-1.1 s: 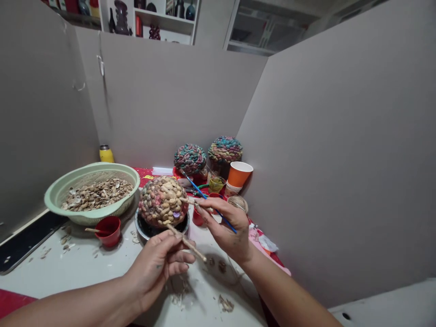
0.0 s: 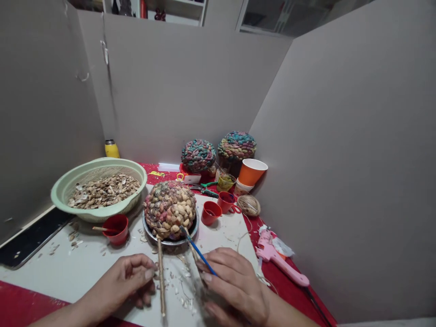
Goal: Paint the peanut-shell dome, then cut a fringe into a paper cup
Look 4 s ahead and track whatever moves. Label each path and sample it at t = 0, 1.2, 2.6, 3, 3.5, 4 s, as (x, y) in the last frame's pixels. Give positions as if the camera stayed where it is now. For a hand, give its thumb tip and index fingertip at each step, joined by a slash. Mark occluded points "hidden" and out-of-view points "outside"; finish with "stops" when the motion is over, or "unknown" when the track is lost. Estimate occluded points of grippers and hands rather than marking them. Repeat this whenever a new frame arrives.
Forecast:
blue paintbrush: (202, 258) (246, 236) (197, 224) (209, 198) (237, 190) (227, 198)
red paint cup with wooden stirrer: (116, 229) (116, 229) (165, 215) (159, 210) (154, 204) (149, 205)
left hand: (157, 271)/(154, 277) (127, 239)/(118, 230) (165, 236)/(156, 204) (164, 228)/(156, 198) (159, 221)/(152, 197) (153, 223)/(145, 201)
right hand: (214, 299)/(204, 280) (243, 244)/(234, 235) (180, 222)/(176, 229) (199, 198)/(197, 205) (232, 185)/(228, 191) (220, 197)/(215, 197)

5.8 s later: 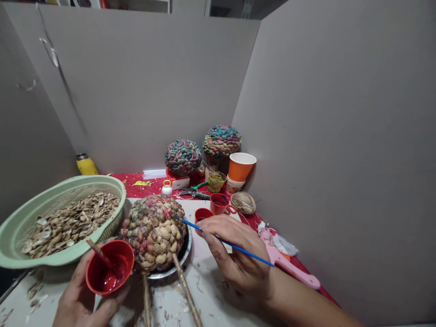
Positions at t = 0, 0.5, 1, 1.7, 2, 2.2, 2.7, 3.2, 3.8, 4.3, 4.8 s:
blue paintbrush: (223, 241) (224, 283) (161, 288) (146, 282) (187, 244) (222, 220) (206, 219) (208, 232) (221, 260) (227, 264) (233, 272)
red paint cup with wooden stirrer: hidden (114, 288) (120, 291) (127, 297) (121, 287) (120, 283) stops
right hand: (210, 234)/(200, 237) (199, 275)/(193, 288) (147, 295)/(135, 309) (135, 294)/(128, 305) (173, 248)/(167, 253) (208, 220)/(206, 222) (200, 216)/(197, 222) (200, 230)/(195, 235) (201, 253)/(191, 262) (206, 255)/(194, 264) (210, 259)/(196, 271)

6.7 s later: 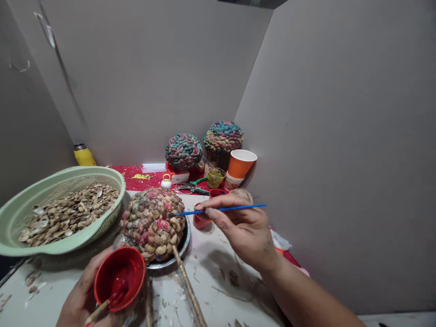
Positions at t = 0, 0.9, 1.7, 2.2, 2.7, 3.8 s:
blue paintbrush: (216, 210) (226, 249) (227, 259) (215, 258) (215, 264) (172, 326)
red paint cup with wooden stirrer: (120, 279) hidden (120, 279) (120, 279) (121, 278) (130, 310)
right hand: (207, 209)/(201, 209) (214, 245)/(195, 242) (217, 255)/(192, 246) (214, 256)/(190, 246) (213, 260)/(187, 249) outside

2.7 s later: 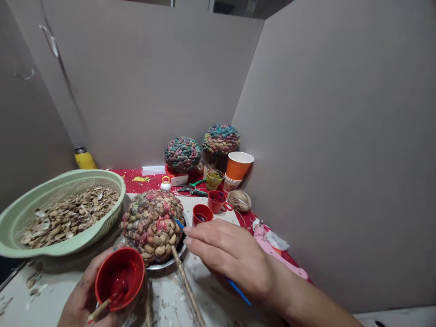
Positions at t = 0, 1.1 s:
blue paintbrush: (211, 261) (170, 320)
red paint cup with wooden stirrer: (121, 279) (130, 308)
left hand: (122, 289)/(114, 251) (136, 317)/(122, 275)
right hand: (208, 257)/(184, 248) outside

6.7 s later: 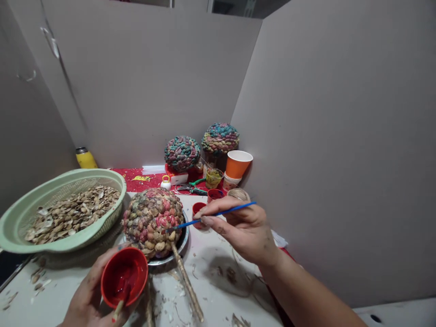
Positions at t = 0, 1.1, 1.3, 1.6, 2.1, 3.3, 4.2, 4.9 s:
blue paintbrush: (211, 215) (221, 226) (223, 233) (213, 240) (210, 247) (211, 225) (179, 301) (172, 306)
red paint cup with wooden stirrer: (125, 278) (130, 275) (130, 276) (131, 276) (133, 276) (134, 275) (131, 296) (133, 298)
left hand: (126, 288)/(118, 253) (128, 288)/(121, 252) (130, 289)/(122, 253) (129, 287)/(123, 253) (132, 287)/(126, 254) (133, 289)/(125, 254) (138, 308)/(121, 267) (140, 316)/(127, 264)
right hand: (201, 217)/(200, 217) (208, 225)/(201, 227) (208, 232)/(200, 235) (204, 241)/(192, 246) (202, 246)/(190, 252) (204, 226)/(198, 227) (171, 306)/(152, 314) (161, 320)/outside

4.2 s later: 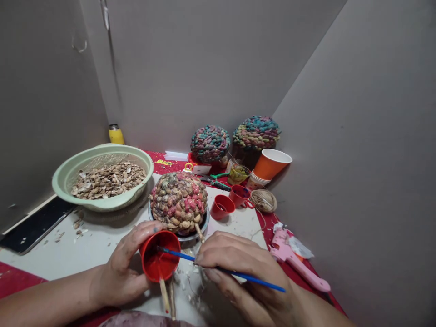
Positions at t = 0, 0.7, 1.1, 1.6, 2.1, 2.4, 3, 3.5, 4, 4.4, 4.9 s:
blue paintbrush: (221, 269) (209, 272) (245, 258) (245, 219) (247, 232) (248, 239) (265, 240) (257, 215) (250, 219) (257, 219) (246, 205)
red paint cup with wooden stirrer: (161, 256) (162, 258) (160, 248) (150, 238) stops
left hand: (163, 267)/(156, 230) (164, 274)/(160, 229) (168, 268)/(162, 226) (156, 258)/(147, 217) (157, 256)/(149, 216) (157, 256)/(150, 217) (158, 253)/(151, 217) (157, 254)/(151, 218) (158, 254)/(152, 218) (159, 251)/(153, 219) (156, 254)/(150, 219)
right hand: (210, 272)/(196, 272) (197, 280)/(186, 284) (230, 258)/(222, 261) (231, 219)/(226, 218) (229, 229)/(223, 230) (231, 236)/(223, 236) (239, 239)/(233, 239) (246, 216)/(238, 218) (238, 219)/(229, 221) (244, 220)/(235, 218) (245, 202)/(235, 213)

